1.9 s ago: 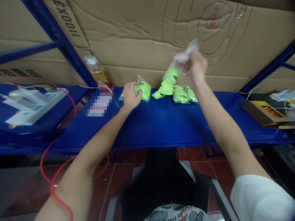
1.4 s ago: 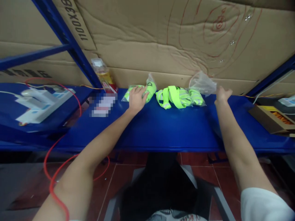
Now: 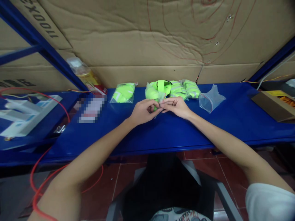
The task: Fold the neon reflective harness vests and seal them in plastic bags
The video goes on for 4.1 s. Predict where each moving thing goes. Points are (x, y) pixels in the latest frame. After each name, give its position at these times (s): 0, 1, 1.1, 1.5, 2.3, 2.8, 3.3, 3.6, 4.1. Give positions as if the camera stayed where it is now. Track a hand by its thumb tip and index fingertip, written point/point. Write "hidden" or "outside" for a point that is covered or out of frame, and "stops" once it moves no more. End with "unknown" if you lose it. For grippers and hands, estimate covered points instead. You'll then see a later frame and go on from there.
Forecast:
neon reflective harness vest: (154, 95) (153, 95) (153, 95) (156, 99) (159, 92) (158, 93) (139, 94) stops
neon reflective harness vest: (124, 93) (124, 93) (124, 93) (124, 93) (124, 93) (124, 93) (124, 92) (125, 91) (158, 92)
clear plastic zip bag: (155, 96) (156, 97) (156, 97) (158, 101) (159, 90) (170, 89) (198, 82) stops
clear plastic zip bag: (124, 93) (124, 93) (124, 93) (124, 93) (124, 93) (124, 93) (123, 91) (123, 90) (159, 89)
left hand: (161, 110)/(158, 109) (159, 108)/(156, 112) (159, 108)/(156, 112) (154, 104)/(152, 109) (146, 93)/(143, 90) (155, 101)/(151, 97) (131, 87)/(129, 92) (131, 97)/(124, 86) (147, 91)/(152, 89)
right hand: (160, 107)/(159, 105) (160, 109)/(161, 109) (161, 108)/(163, 111) (166, 105)/(171, 109) (171, 87)/(176, 92) (187, 74)/(182, 83) (219, 61)/(215, 65) (168, 100)/(165, 100) (167, 93)/(166, 80)

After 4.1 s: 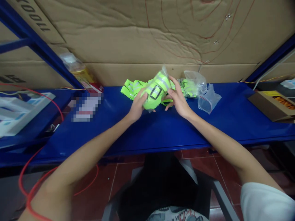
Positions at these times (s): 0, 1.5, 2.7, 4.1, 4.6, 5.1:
neon reflective harness vest: (156, 91) (155, 91) (156, 92) (141, 83) (143, 81) (143, 81)
neon reflective harness vest: (172, 89) (172, 89) (172, 89) (172, 89) (171, 86) (177, 79)
clear plastic zip bag: (157, 88) (155, 93) (156, 94) (225, 50) (204, 76) (204, 76)
clear plastic zip bag: (172, 89) (172, 89) (172, 89) (172, 89) (171, 85) (177, 77)
left hand: (145, 90)/(150, 88) (159, 106)/(160, 105) (149, 99)/(150, 98) (126, 80)/(124, 85) (159, 106)/(161, 96) (159, 108)/(157, 108)
right hand: (165, 92)/(163, 79) (159, 105)/(161, 109) (163, 99)/(166, 102) (236, 59)/(231, 70) (169, 95)/(166, 90) (186, 79)/(181, 80)

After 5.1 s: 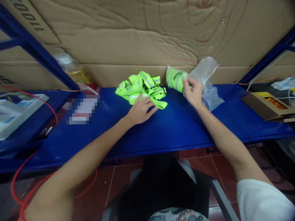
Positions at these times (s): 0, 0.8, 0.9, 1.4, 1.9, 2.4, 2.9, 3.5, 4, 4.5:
neon reflective harness vest: (177, 80) (161, 93) (163, 97) (163, 98) (163, 95) stops
clear plastic zip bag: (176, 79) (160, 93) (162, 97) (162, 98) (162, 95) stops
left hand: (157, 108)/(156, 108) (148, 99)/(148, 95) (148, 100)/(148, 98) (151, 100)/(149, 99) (157, 105)/(154, 104) (158, 104)/(153, 103) (160, 108)/(155, 107) (160, 108)/(156, 107) (159, 108)/(156, 108) (153, 108)/(153, 112)
right hand: (184, 80)/(180, 82) (156, 113)/(148, 114) (137, 148)/(132, 152) (136, 154)/(138, 149) (153, 105)/(162, 109) (158, 104)/(162, 106) (158, 106)/(158, 105) (157, 104)/(157, 105) (159, 106)/(157, 108) (158, 108)/(157, 109)

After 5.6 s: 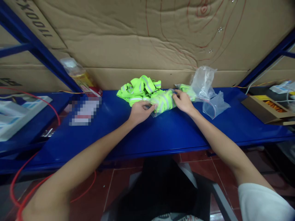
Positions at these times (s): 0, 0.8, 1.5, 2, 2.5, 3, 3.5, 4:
neon reflective harness vest: (163, 101) (145, 87) (159, 98) (167, 100) (171, 95) (176, 88) stops
neon reflective harness vest: (188, 92) (188, 92) (186, 92) (178, 71) (167, 92) (161, 98) (166, 101) (165, 101)
clear plastic zip bag: (164, 101) (212, 65) (212, 94) stops
clear plastic zip bag: (186, 91) (186, 91) (185, 90) (175, 66) (166, 90) (159, 97) (164, 104) (163, 106)
left hand: (156, 105)/(152, 109) (137, 87)/(132, 90) (152, 106)/(149, 102) (160, 105)/(154, 107) (147, 100)/(148, 98) (150, 100)/(150, 100) (161, 113)/(156, 112) (160, 114)/(157, 112)
right hand: (171, 94)/(171, 92) (225, 72)/(225, 72) (184, 99)/(190, 90) (187, 71)/(175, 77) (179, 88)/(169, 90) (170, 94)/(172, 88) (157, 107)/(169, 115) (157, 109)/(167, 113)

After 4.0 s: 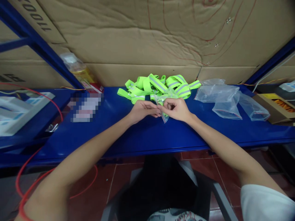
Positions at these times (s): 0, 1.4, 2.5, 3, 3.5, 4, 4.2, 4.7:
neon reflective harness vest: (167, 98) (165, 101) (155, 72) (163, 88) (164, 98) (166, 101) (168, 101) (167, 113)
clear plastic zip bag: (165, 103) (166, 101) (220, 65) (230, 66) (215, 73) stops
left hand: (161, 111)/(159, 110) (160, 104)/(155, 103) (142, 88)/(133, 79) (150, 99)/(150, 90) (153, 102)/(151, 102) (152, 107)/(156, 97) (149, 99)/(148, 90) (152, 98)/(146, 93)
right hand: (159, 107)/(168, 111) (176, 95)/(172, 89) (233, 64)/(233, 71) (217, 67)/(223, 63) (166, 106)/(163, 90) (181, 80)/(179, 86) (187, 77)/(179, 83) (165, 110)/(160, 90)

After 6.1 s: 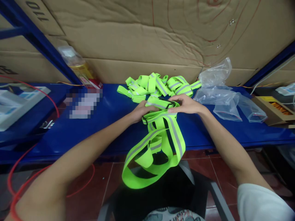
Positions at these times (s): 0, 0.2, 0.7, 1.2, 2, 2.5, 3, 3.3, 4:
neon reflective harness vest: (158, 132) (160, 135) (164, 136) (161, 135) (161, 131) (160, 129) (163, 126) (165, 127) (162, 115)
right hand: (168, 112)/(167, 109) (171, 122)/(167, 112) (172, 123)/(170, 118) (169, 117)/(168, 112) (165, 116)/(158, 104) (166, 112)/(159, 101) (171, 107)/(173, 104) (197, 119)/(185, 115) (180, 93)/(187, 90)

